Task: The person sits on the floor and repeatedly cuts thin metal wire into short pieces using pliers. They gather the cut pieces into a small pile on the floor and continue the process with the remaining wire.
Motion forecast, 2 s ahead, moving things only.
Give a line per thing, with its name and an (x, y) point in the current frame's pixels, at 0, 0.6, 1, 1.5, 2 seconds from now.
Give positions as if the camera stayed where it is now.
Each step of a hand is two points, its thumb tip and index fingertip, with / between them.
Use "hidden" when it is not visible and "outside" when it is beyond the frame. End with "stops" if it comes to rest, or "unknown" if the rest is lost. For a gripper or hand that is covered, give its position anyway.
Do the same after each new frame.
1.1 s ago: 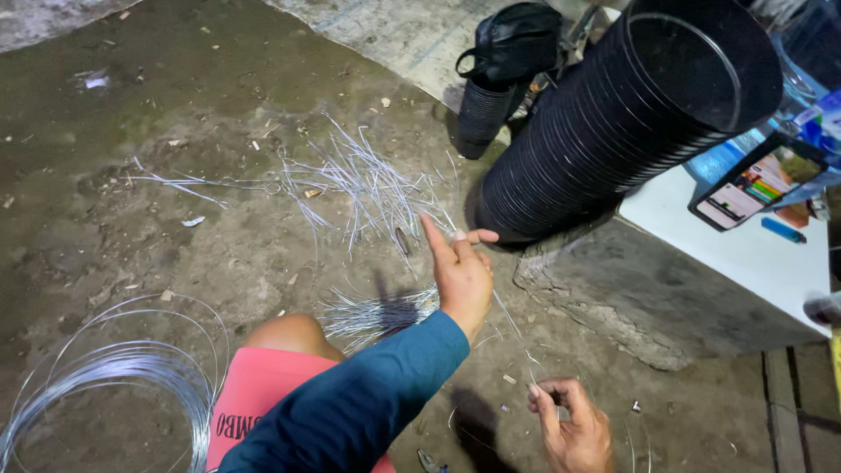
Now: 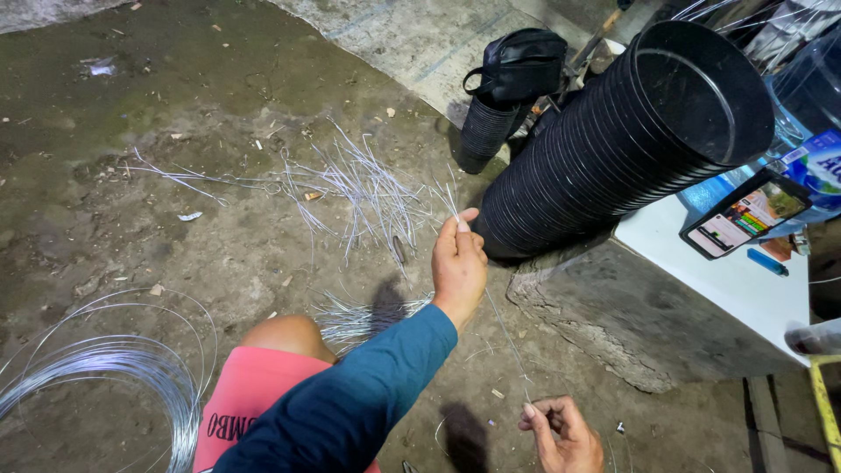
left hand: (464, 223)/(477, 213) (463, 224)/(479, 218) (466, 223)/(481, 218) (443, 223)/(456, 223) (451, 227)/(462, 229)
right hand: (529, 407)/(533, 408) (537, 414)/(539, 416) (537, 414)/(540, 417) (550, 414)/(559, 409) (525, 414)/(535, 381)

